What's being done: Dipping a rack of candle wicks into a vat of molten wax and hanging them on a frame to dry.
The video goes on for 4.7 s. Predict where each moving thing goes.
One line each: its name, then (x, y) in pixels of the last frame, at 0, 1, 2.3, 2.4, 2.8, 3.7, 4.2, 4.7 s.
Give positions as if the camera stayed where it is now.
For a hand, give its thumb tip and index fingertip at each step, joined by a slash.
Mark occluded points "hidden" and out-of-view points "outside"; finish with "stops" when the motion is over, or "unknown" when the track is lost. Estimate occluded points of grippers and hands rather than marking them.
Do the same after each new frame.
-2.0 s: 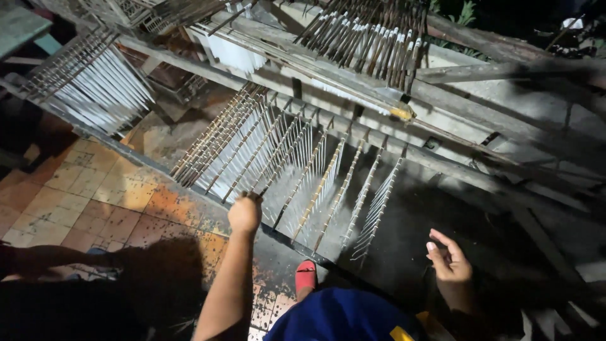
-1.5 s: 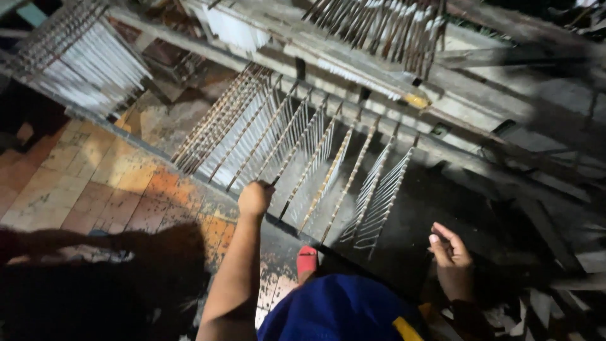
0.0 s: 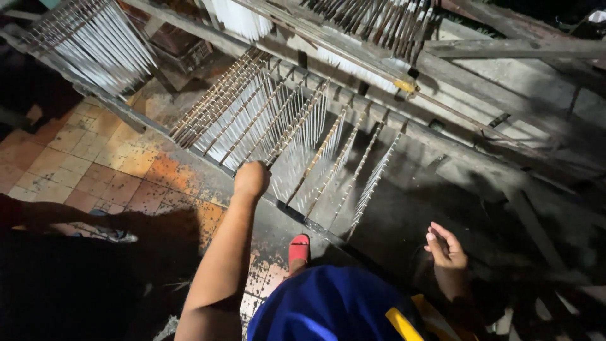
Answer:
wooden rod of candle wicks: (296, 130) (282, 102) outside outside outside outside outside outside
left hand: (267, 173)/(263, 177) (232, 155)/(234, 156) outside outside outside outside outside outside
right hand: (431, 236)/(433, 224) (432, 224)/(434, 212) (180, 179)/(179, 178) (152, 198)/(154, 197) (27, 285)/(44, 280) outside outside (60, 225)/(56, 215)

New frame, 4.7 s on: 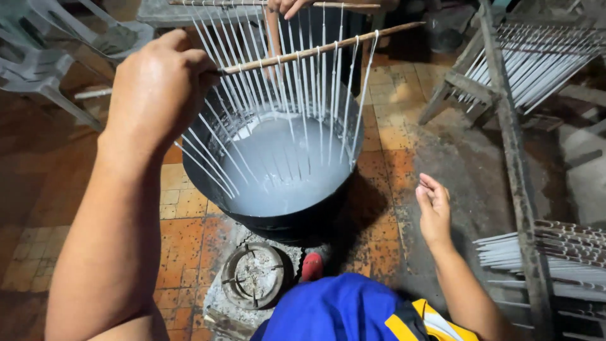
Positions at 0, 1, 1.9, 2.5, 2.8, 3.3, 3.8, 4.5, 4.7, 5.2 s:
wooden rod of candle wicks: (265, 63) (285, 166) (289, 164) (278, 152) (262, 132) (246, 66) (247, 51) (248, 59) (253, 62) (259, 66)
left hand: (217, 76)/(208, 75) (271, 168)/(271, 171) (275, 167)/(278, 170) (268, 155)/(267, 157) (250, 136)/(249, 137) (212, 74)/(210, 76) (205, 63)/(201, 65) (171, 103)/(155, 61) (202, 116)/(189, 71) (217, 119)/(206, 71)
right hand: (421, 189)/(423, 177) (357, 176)/(371, 171) (354, 170)/(367, 173) (354, 173)/(369, 167) (360, 172)/(373, 169) (374, 103)/(387, 81) (289, 47)/(290, 35) (294, 54)/(296, 48) (297, 56)/(301, 50) (300, 60)/(303, 54)

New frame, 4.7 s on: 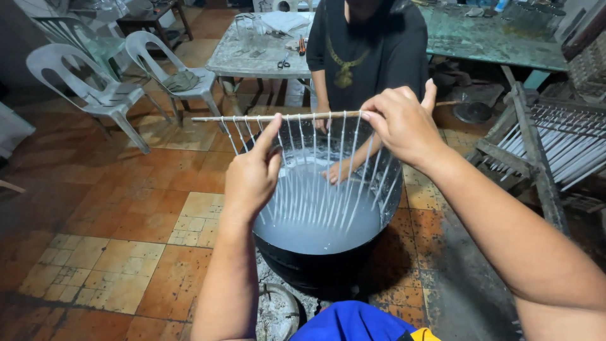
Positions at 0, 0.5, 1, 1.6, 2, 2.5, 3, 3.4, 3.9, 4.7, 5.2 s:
wooden rod of candle wicks: (324, 115) (329, 119) (331, 110) (344, 87) (345, 105) (350, 123) (353, 121) (359, 103) (356, 105) (336, 135) (328, 191)
left hand: (278, 153)/(277, 116) (291, 157)/(292, 118) (303, 182)/(303, 151) (311, 224)/(312, 206) (286, 165)/(282, 171) (299, 126)/(298, 126) (307, 160)/(309, 147) (313, 200)/(314, 182) (310, 240)/(310, 233) (300, 140)/(300, 143) (296, 194)/(292, 194)
right hand: (363, 114)/(366, 110) (366, 118)/(367, 113) (371, 109)/(374, 112) (385, 85)/(390, 91) (382, 104)/(386, 110) (380, 123)/(381, 118) (386, 119)/(389, 125) (395, 103)/(398, 106) (393, 101)/(396, 106) (361, 133)/(364, 136) (386, 170)/(412, 143)

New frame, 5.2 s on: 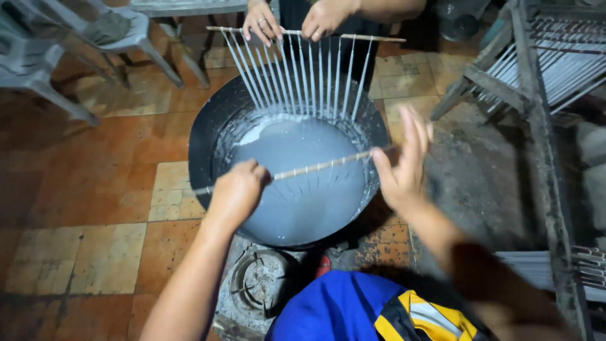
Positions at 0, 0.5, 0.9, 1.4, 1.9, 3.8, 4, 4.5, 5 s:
wooden rod of candle wicks: (303, 170) (296, 170) (296, 177) (296, 178) (294, 165) (359, 71) (499, 137) outside outside
left hand: (265, 180)/(262, 181) (287, 173)/(283, 174) (288, 182)/(285, 183) (288, 181)/(287, 183) (285, 168)/(283, 169) (345, 89)/(325, 78) (465, 144)/(444, 124) outside outside
right hand: (368, 149)/(400, 112) (365, 189)/(391, 181) (371, 192)/(394, 181) (368, 180)/(388, 169) (376, 188)/(394, 184) outside outside outside outside

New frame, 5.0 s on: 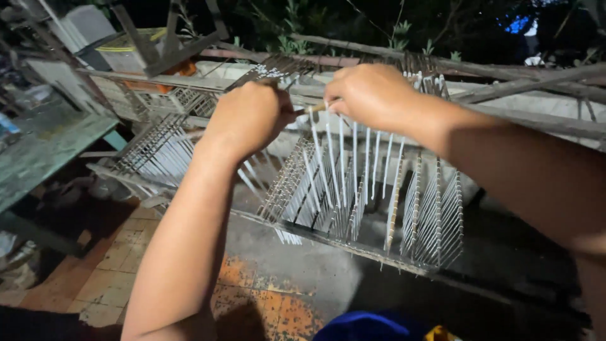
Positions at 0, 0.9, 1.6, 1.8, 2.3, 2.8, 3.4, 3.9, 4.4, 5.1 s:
wooden rod of candle wicks: (312, 109) (384, 102) (415, 105) (413, 104) (378, 123) (387, 127) (383, 156) (379, 186) (377, 188) (373, 195)
left hand: (295, 115)/(281, 113) (324, 133)/(321, 120) (348, 167)/(347, 152) (356, 175)/(349, 165) (365, 183)/(349, 187) (354, 186)/(352, 191) (359, 213)/(356, 219) (361, 245)/(359, 249) (361, 250)/(359, 255) (361, 254)/(356, 255)
right hand: (329, 108)/(330, 110) (415, 91)/(408, 85) (417, 92)/(409, 86) (413, 91)/(405, 85) (395, 103)/(387, 97) (391, 110)/(383, 105) (384, 142)/(382, 143) (377, 176)/(380, 180) (376, 184)/(377, 188) (377, 194)/(376, 193)

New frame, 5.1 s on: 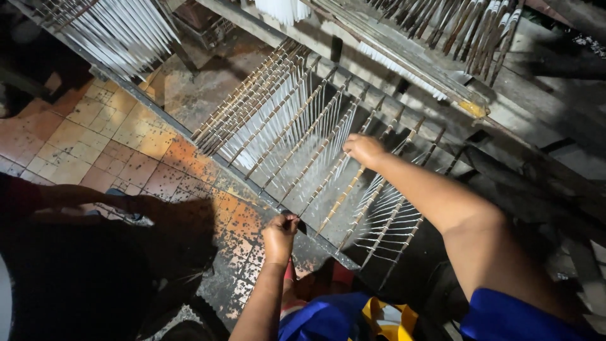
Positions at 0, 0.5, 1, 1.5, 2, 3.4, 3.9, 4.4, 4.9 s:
yellowish bamboo rod of candle wicks: (356, 176) (356, 176) (356, 176) (356, 176) (356, 176) (360, 178) (363, 152) (211, 145) outside
left hand: (300, 219)/(295, 218) (296, 218)/(293, 218) (273, 247)/(272, 244) (280, 241)/(277, 245) (281, 242)/(278, 243) (330, 229)/(324, 224) (301, 222)/(307, 222) outside outside
right hand: (349, 156)/(348, 155) (351, 159)/(347, 157) (345, 149)/(345, 156) (349, 160)/(346, 157) (349, 161)/(345, 158) (450, 212)/(450, 204) (475, 223)/(472, 216) (458, 241)/(451, 225) outside

